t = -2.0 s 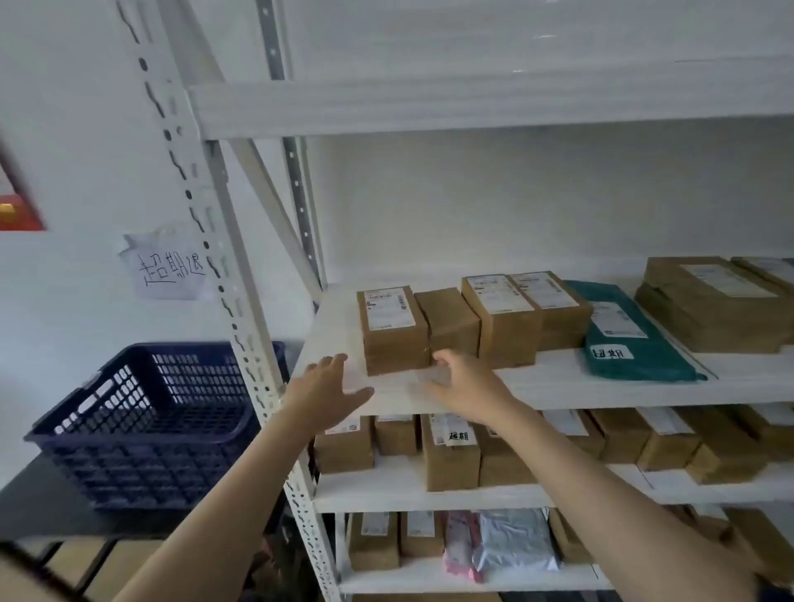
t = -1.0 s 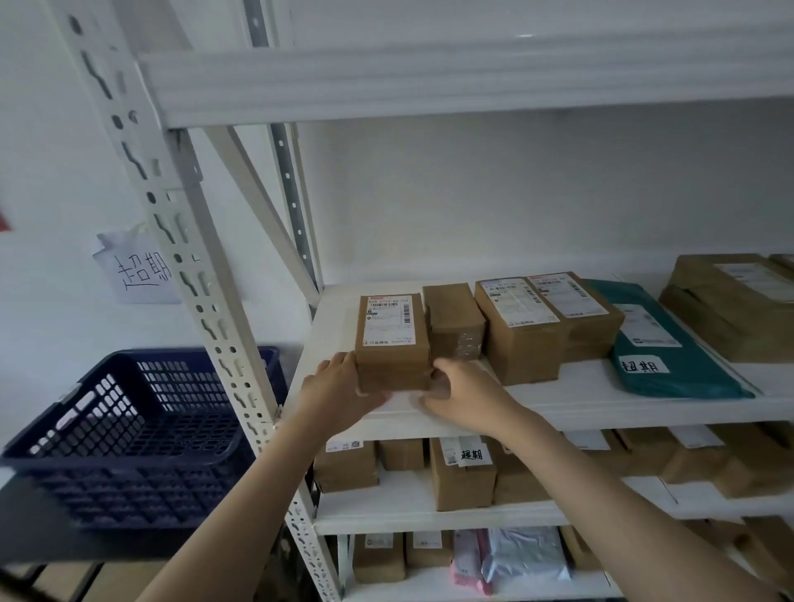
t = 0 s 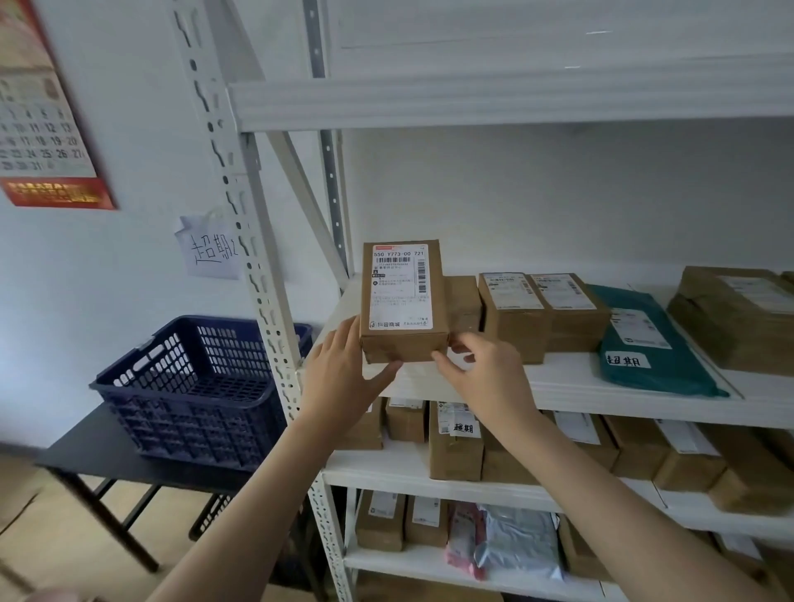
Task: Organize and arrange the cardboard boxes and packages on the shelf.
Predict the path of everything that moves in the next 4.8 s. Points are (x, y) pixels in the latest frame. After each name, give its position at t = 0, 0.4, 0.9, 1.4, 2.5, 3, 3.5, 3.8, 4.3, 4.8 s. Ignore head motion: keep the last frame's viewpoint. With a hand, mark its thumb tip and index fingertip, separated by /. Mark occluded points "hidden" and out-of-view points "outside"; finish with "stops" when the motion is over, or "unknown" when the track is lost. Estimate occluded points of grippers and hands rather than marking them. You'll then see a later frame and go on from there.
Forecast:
brown cardboard box with white label: (403, 300) (384, 324) (377, 312) (371, 306) stops
small taped cardboard box with yellowish label: (463, 305) (463, 305) (463, 305) (463, 305) (456, 306) (461, 317) (429, 320) (433, 322) (469, 322) (449, 313)
left hand: (398, 358)/(368, 310) (382, 370)/(356, 334) (373, 346)/(352, 324) (355, 359)/(341, 352) (446, 341)/(434, 291) (462, 351)/(441, 304) (417, 366)/(405, 338) (416, 358)/(415, 337) (459, 364)/(450, 354) (442, 367)/(436, 357)
right hand: (434, 352)/(443, 344) (408, 360)/(416, 356) (395, 336)/(403, 340) (430, 344)/(437, 335) (463, 334)/(474, 330) (468, 345)/(477, 339) (437, 334)/(440, 314) (450, 346)/(464, 318) (472, 359)/(483, 350) (453, 333)/(462, 312)

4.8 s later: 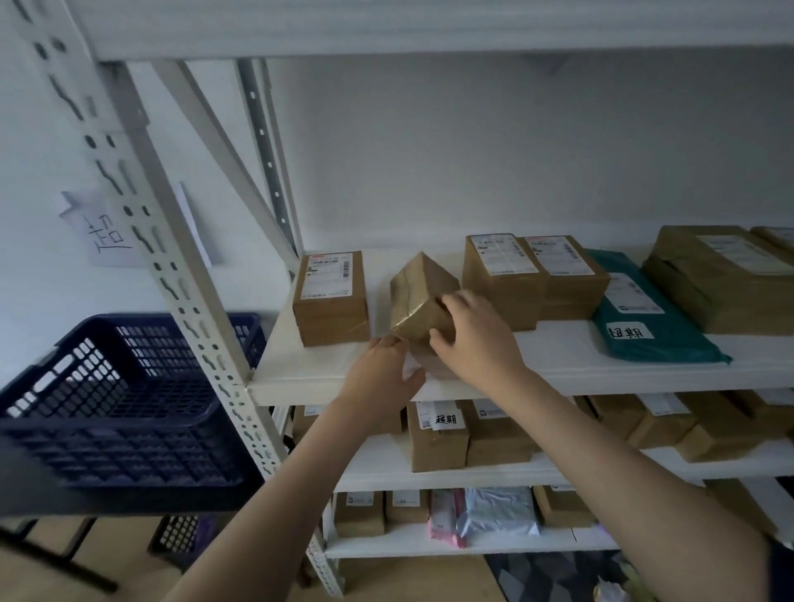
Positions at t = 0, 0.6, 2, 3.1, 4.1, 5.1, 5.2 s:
small taped cardboard box with yellowish label: (423, 299) (405, 311) (389, 307) (427, 305) (400, 297) stops
left hand: (422, 366)/(412, 353) (389, 348)/(382, 343) (382, 350)/(375, 342) (418, 353)/(410, 314) (399, 361)/(387, 344) (496, 325)/(476, 304) (492, 322)/(475, 302)
right hand: (432, 326)/(441, 298) (440, 344)/(444, 319) (410, 341)/(423, 307) (435, 354)/(437, 311) (477, 359)/(478, 323) (520, 319)/(530, 312) (517, 317)/(526, 308)

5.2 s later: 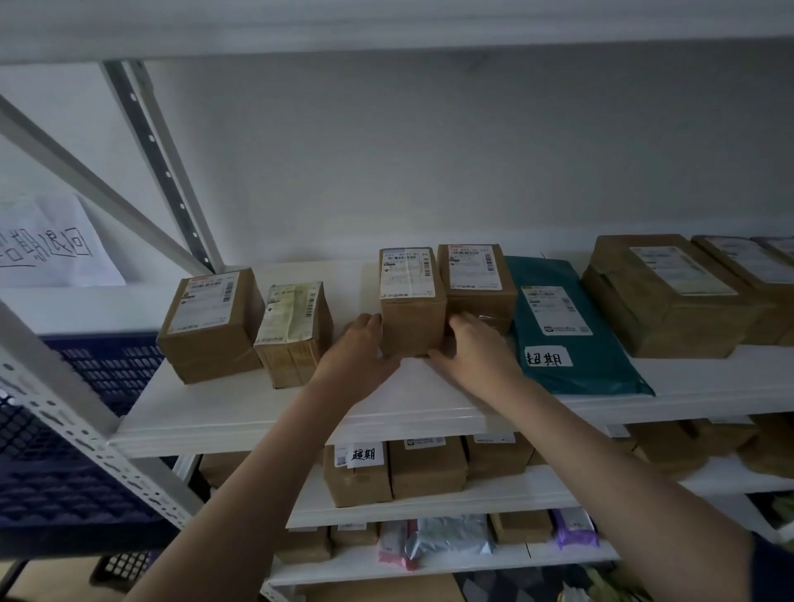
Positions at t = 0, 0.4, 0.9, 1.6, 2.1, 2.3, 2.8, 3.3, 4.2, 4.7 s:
tall cardboard box with taped white label: (412, 300) (414, 323) (409, 308) (376, 328) (356, 323) stops
brown cardboard box with white label: (478, 285) (478, 285) (478, 285) (478, 285) (478, 285) (478, 285) (485, 288) (479, 284) (490, 310) (467, 321)
left hand: (401, 354)/(386, 330) (399, 386)/(387, 355) (394, 396)/(378, 348) (353, 389)/(345, 360) (359, 417)/(360, 399) (444, 420)/(441, 396) (463, 346)/(448, 316) (464, 328)/(450, 292) (470, 375)/(451, 316) (445, 370)/(434, 335)
right hand: (427, 347)/(441, 337) (436, 377)/(446, 352) (441, 386)/(449, 346) (391, 384)/(407, 369) (423, 379)/(434, 349) (477, 370)/(484, 347) (511, 341)/(524, 337) (491, 330)/(512, 325) (512, 372)/(518, 340) (487, 372)/(488, 349)

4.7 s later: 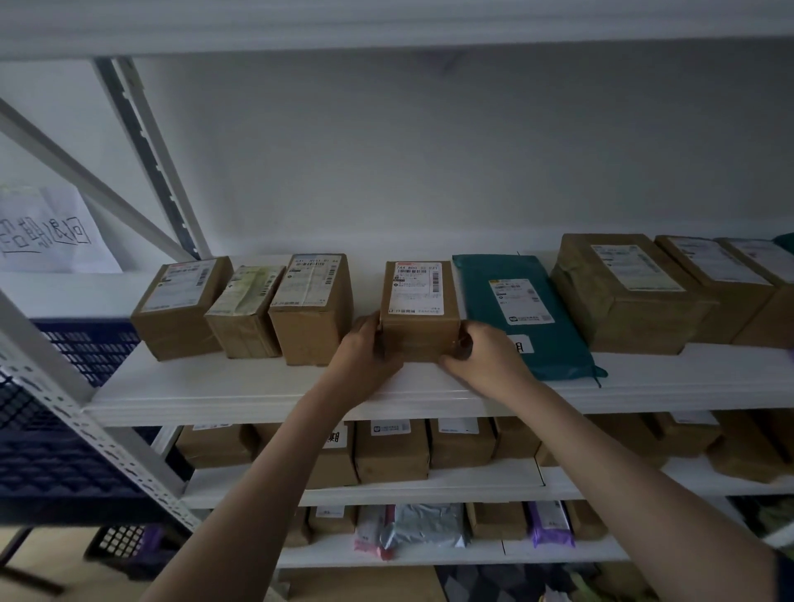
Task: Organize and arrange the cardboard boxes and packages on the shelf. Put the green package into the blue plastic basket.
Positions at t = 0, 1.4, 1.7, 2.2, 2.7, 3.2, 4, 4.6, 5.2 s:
green plastic mailer package: (526, 314) (507, 313) (505, 309) (515, 261) (487, 265) (231, 332) outside outside (89, 383)
left hand: (397, 355)/(391, 323) (523, 372)/(483, 320) (516, 375)/(488, 323) (505, 365)/(472, 296) (489, 365)/(447, 294) (225, 503)/(152, 422) outside outside (14, 440)/(57, 413)
right hand: (437, 359)/(440, 338) (534, 360)/(546, 353) (539, 375)/(543, 348) (548, 369)/(558, 321) (529, 366)/(539, 313) (284, 482)/(292, 397) outside outside (57, 442)/(91, 419)

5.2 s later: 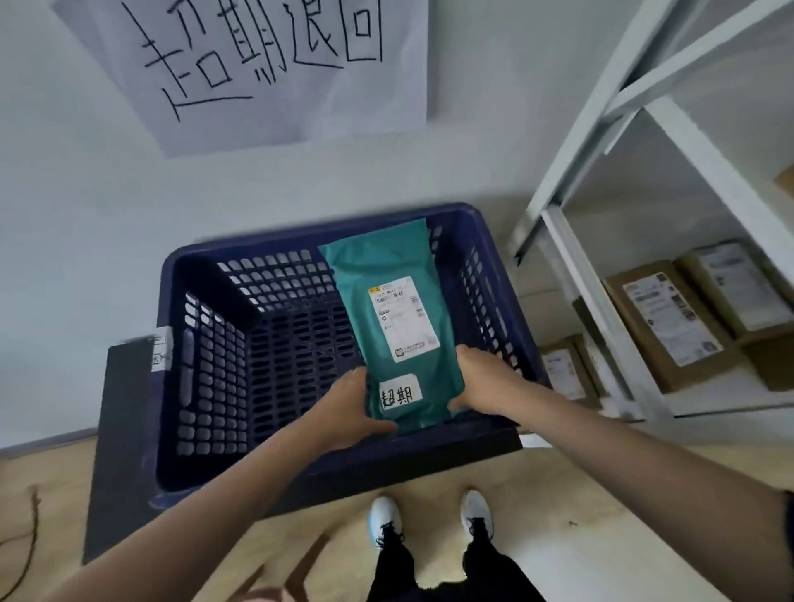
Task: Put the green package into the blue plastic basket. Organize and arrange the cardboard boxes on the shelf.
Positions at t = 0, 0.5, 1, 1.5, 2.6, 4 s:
green plastic mailer package: (399, 326) (401, 341) (407, 343) (407, 343) (407, 343) hidden
left hand: (403, 432)/(383, 376) (389, 414)/(371, 364) (398, 385)/(382, 341) (425, 394)/(398, 338) outside outside
right hand: (452, 416)/(450, 374) (434, 411)/(436, 376) (426, 391)/(434, 341) (472, 382)/(473, 326) outside outside

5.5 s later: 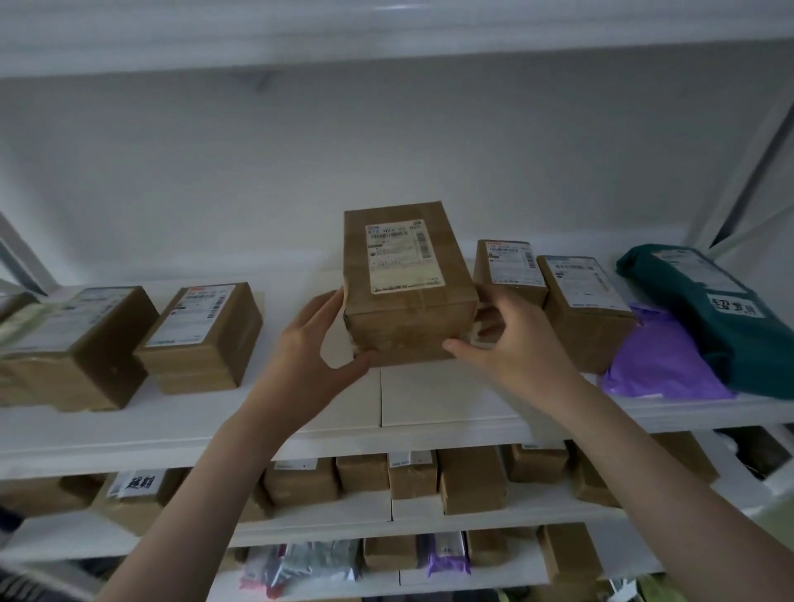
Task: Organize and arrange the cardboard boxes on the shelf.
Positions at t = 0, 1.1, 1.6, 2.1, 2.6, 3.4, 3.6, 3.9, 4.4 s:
large cardboard box with pale label: (406, 282) (367, 333) (311, 318) stops
narrow cardboard box with white label: (510, 276) (510, 276) (510, 276) (510, 276) (513, 282) (472, 282) (467, 288) (457, 318) (388, 324)
left hand: (375, 353)/(354, 280) (334, 400)/(317, 339) (291, 402)/(248, 349) (421, 383)/(398, 339) (512, 330)/(497, 280) (444, 365)/(433, 306) (442, 369)/(427, 308) (450, 380)/(428, 317) (387, 379)/(367, 328)
right hand: (441, 342)/(454, 294) (392, 387)/(406, 340) (371, 368)/(384, 321) (518, 370)/(544, 322) (501, 333)/(514, 298) (485, 352)/(502, 304) (480, 354)/(497, 306) (469, 364)/(478, 321) (409, 367)/(415, 327)

